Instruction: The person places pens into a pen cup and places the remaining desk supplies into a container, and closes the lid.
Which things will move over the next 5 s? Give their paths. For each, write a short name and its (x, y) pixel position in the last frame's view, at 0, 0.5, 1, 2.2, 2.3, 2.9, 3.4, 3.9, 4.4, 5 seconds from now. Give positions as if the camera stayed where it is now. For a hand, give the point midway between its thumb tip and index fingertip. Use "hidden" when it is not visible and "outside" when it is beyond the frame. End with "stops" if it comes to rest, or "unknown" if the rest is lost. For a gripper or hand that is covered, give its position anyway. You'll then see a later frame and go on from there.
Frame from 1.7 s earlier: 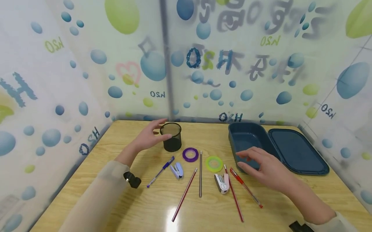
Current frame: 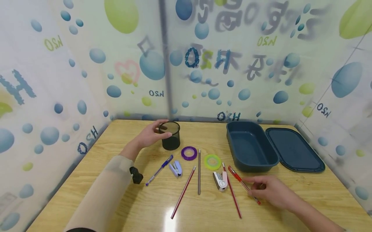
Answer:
red pen: (244, 185) (249, 185) (251, 185) (249, 182) (248, 181) (231, 164) (214, 150) (203, 133) (197, 123) (186, 113)
right hand: (242, 186) (248, 187) (243, 184) (242, 181) (241, 179) (225, 163) (208, 145) (198, 131) (193, 121) (184, 111)

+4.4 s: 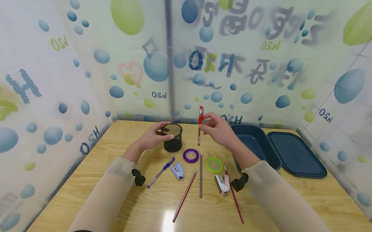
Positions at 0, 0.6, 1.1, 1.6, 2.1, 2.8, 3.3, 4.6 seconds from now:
red pen: (200, 126) (190, 115) (184, 120) (182, 125) (176, 133) stops
red pencil: (235, 197) (235, 197) (235, 197) (235, 197) (235, 197) (235, 197) (235, 197) (246, 198)
right hand: (196, 123) (187, 113) (182, 118) (180, 125) (185, 125) (206, 143) (225, 175) (235, 190)

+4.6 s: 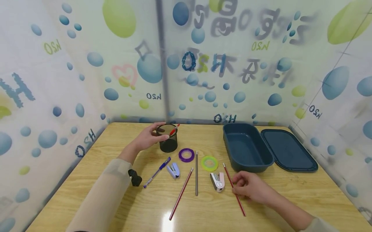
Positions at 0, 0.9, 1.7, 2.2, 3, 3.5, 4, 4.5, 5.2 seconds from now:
red pencil: (234, 189) (247, 192) (247, 191) (244, 185) (221, 159) (204, 136) (192, 119) (183, 119) (176, 129)
right hand: (229, 187) (241, 190) (238, 188) (236, 181) (217, 154) (202, 133) (190, 118) (182, 116) (181, 120)

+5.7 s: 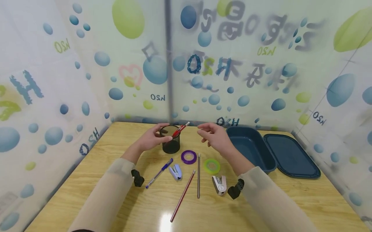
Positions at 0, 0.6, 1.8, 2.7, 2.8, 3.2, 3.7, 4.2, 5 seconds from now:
red pencil: (183, 196) (183, 196) (183, 196) (182, 197) (182, 197) (183, 194) (184, 191) (186, 184) (190, 171)
right hand: (195, 130) (197, 154) (190, 173) (188, 175) (188, 175) (190, 172) (192, 171) (195, 164) (193, 151)

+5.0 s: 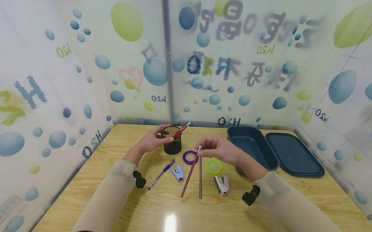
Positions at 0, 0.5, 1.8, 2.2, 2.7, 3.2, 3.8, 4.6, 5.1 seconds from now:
red pencil: (191, 171) (193, 143) (182, 128) (180, 131) stops
black pencil: (201, 177) (201, 177) (201, 177) (201, 177) (201, 177) (201, 177) (201, 175) (194, 173) (193, 172)
right hand: (194, 152) (201, 125) (190, 117) (195, 120) (201, 132) (200, 148) (199, 155) (200, 158) (201, 158)

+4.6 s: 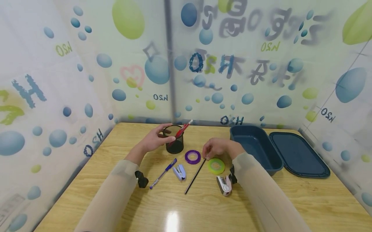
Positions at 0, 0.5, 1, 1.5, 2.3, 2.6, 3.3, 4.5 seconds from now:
black pencil: (196, 174) (195, 172) (194, 170) (194, 170) (195, 169) (196, 163) (196, 137) (186, 128)
right hand: (202, 158) (203, 158) (204, 155) (202, 152) (201, 151) (205, 145) (208, 125) (198, 114)

